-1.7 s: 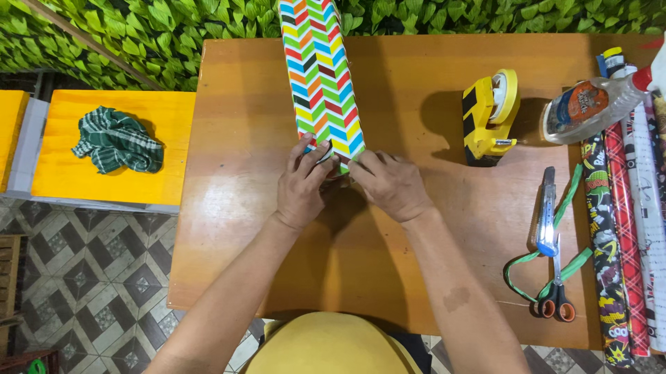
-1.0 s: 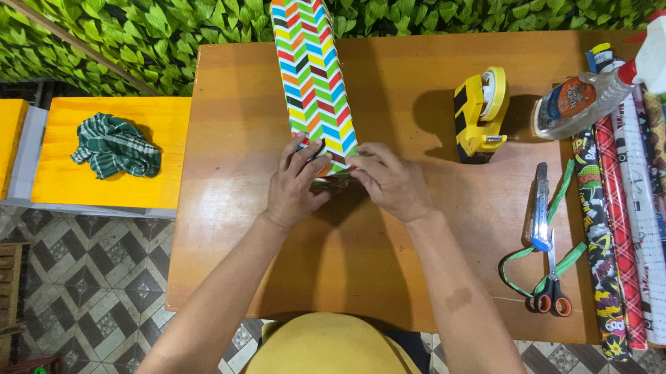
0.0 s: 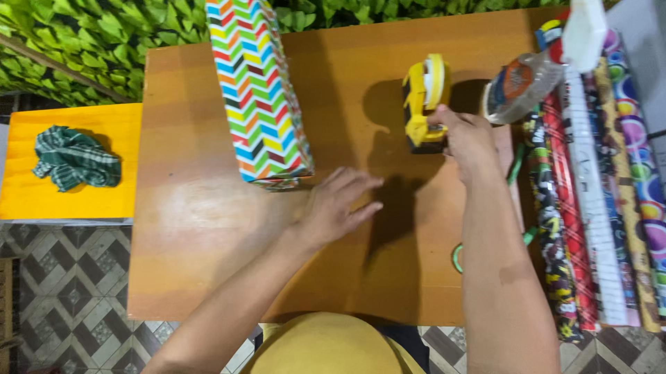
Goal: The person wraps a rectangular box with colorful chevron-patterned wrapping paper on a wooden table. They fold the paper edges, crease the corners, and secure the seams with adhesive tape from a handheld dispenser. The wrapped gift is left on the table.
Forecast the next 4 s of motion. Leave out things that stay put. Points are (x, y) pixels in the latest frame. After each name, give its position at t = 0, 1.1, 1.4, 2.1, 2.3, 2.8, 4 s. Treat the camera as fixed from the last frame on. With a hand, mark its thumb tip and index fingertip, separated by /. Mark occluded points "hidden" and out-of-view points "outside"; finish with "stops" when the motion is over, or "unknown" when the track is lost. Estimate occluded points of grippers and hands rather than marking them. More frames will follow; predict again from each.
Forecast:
box wrapped in colorful chevron paper: (258, 91) (258, 91) (258, 91) (258, 91) (258, 91) (258, 91) (249, 105)
strip of clear adhesive tape: hidden (430, 134) (427, 136) (395, 174) (372, 196) (305, 228) (285, 186)
left hand: (377, 208)/(378, 182) (426, 135)/(421, 117) (420, 145)/(422, 122) (372, 182)/(376, 173) (341, 183)/(358, 182) (297, 230)/(294, 228) (269, 183)/(267, 157)
right hand: (441, 110)/(433, 122) (437, 135)/(436, 148) (432, 136)/(433, 146) (418, 165)/(419, 163) (384, 208)/(387, 204) (310, 230)/(320, 225) (291, 191)/(297, 185)

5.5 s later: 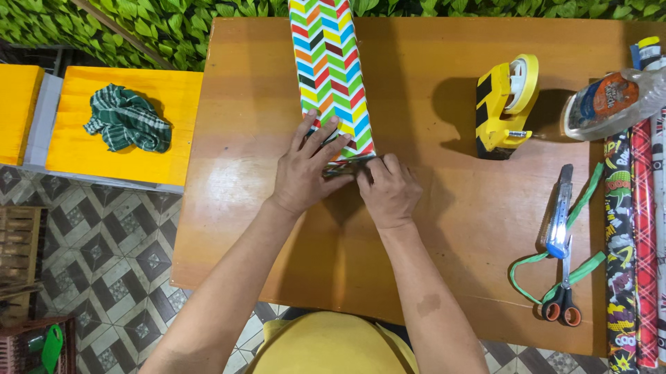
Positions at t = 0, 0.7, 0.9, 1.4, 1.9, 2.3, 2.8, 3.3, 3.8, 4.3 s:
box wrapped in colorful chevron paper: (331, 81) (328, 80) (325, 80) (324, 79) (320, 77) (325, 78) (338, 98) (295, 143) (357, 158) (328, 154)
left hand: (348, 175)/(346, 140) (345, 164)/(347, 140) (345, 163)/(347, 139) (345, 166)/(346, 139) (343, 166)/(344, 136) (347, 171)/(343, 142) (310, 176)/(302, 144) (295, 175)/(278, 137) (310, 200)/(296, 145) (313, 190)/(329, 164)
right hand: (363, 168)/(371, 169) (374, 168)/(388, 166) (381, 159)/(386, 149) (380, 159)/(384, 152) (374, 164)/(381, 152) (373, 168)/(382, 161) (347, 171)/(365, 133) (360, 167)/(360, 121) (427, 153)/(391, 154) (367, 183)/(358, 132)

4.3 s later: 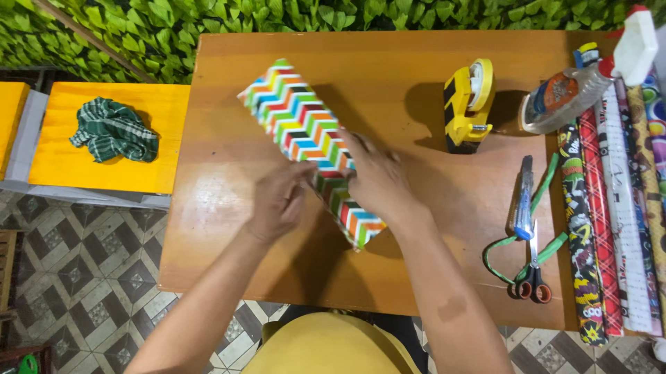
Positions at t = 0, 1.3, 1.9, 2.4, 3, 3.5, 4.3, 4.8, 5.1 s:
box wrapped in colorful chevron paper: (314, 151) (328, 182) (323, 190) (339, 189) (346, 178) (341, 145) (323, 122) (315, 135) (312, 136)
left hand: (301, 182)/(315, 158) (306, 177)/(293, 148) (315, 183)/(308, 148) (326, 191)/(300, 160) (320, 165)/(320, 143) (293, 178)/(295, 160) (286, 183)/(282, 165) (285, 180)/(272, 143) (290, 179)/(281, 149)
right hand: (351, 174)/(341, 127) (325, 173)/(334, 143) (315, 204)/(324, 160) (381, 184)/(414, 150) (363, 167)/(376, 133) (337, 191)/(305, 150) (326, 173)/(301, 168) (308, 186)/(323, 193) (326, 184)/(335, 186)

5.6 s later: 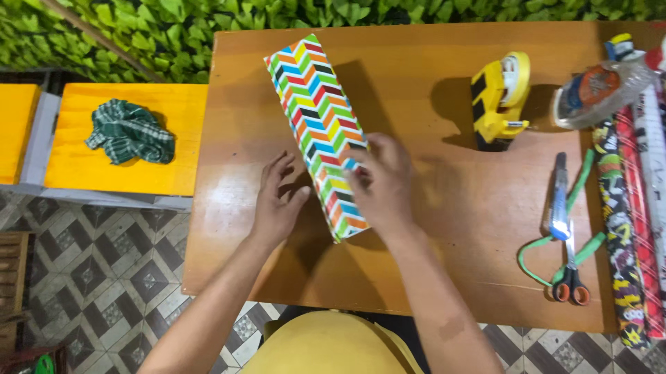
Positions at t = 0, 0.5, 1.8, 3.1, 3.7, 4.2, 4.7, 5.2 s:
box wrapped in colorful chevron paper: (321, 135) (322, 137) (325, 127) (319, 127) (325, 126) stops
left hand: (304, 193)/(291, 161) (332, 205)/(336, 194) (341, 214)/(343, 195) (358, 202)/(345, 188) (355, 189)/(344, 186) (357, 185)/(346, 187) (357, 201)/(348, 197) (363, 187)/(357, 180)
right hand: (345, 173)/(346, 152) (360, 183)/(374, 157) (378, 165)/(389, 159) (374, 155)/(384, 151) (374, 192)/(386, 185) (343, 211)/(368, 187) (365, 215)/(365, 211) (367, 196)/(372, 196)

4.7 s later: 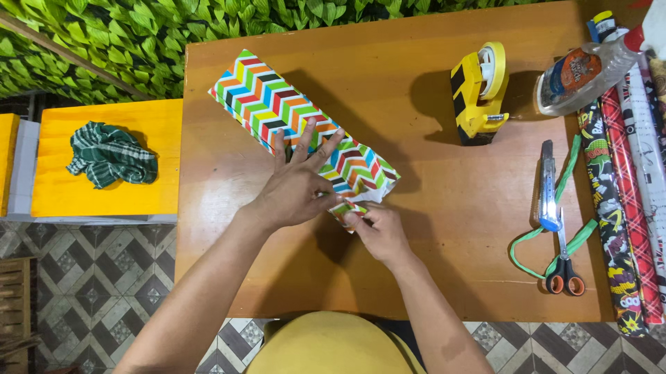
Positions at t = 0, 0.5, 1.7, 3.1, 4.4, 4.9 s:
box wrapped in colorful chevron paper: (300, 129) (298, 133) (299, 124) (291, 125) (287, 121) (288, 120)
left hand: (335, 205)/(326, 202) (339, 190)/(334, 184) (319, 202)/(318, 187) (319, 194)/(321, 177) (324, 193)/(316, 189) (322, 195)/(315, 191)
right hand: (346, 218)/(347, 213) (348, 198)/(353, 197) (330, 212)/(331, 194) (350, 203)/(352, 195) (369, 150)/(365, 127) (361, 142)/(358, 140)

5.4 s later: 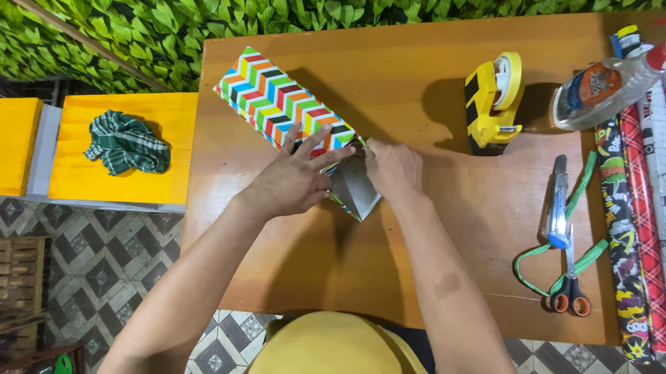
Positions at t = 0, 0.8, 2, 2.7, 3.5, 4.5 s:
box wrapped in colorful chevron paper: (298, 123) (295, 127) (288, 128) (286, 125) stops
left hand: (325, 198)/(321, 192) (350, 146)/(351, 144) (347, 144)/(349, 145) (348, 142)/(348, 144) (343, 144)/(353, 136) (334, 143)/(353, 137)
right hand: (369, 154)/(367, 144) (388, 171)/(386, 168) (376, 167)/(384, 159) (377, 166)/(373, 159) (363, 183)/(357, 166) (342, 205)/(333, 188)

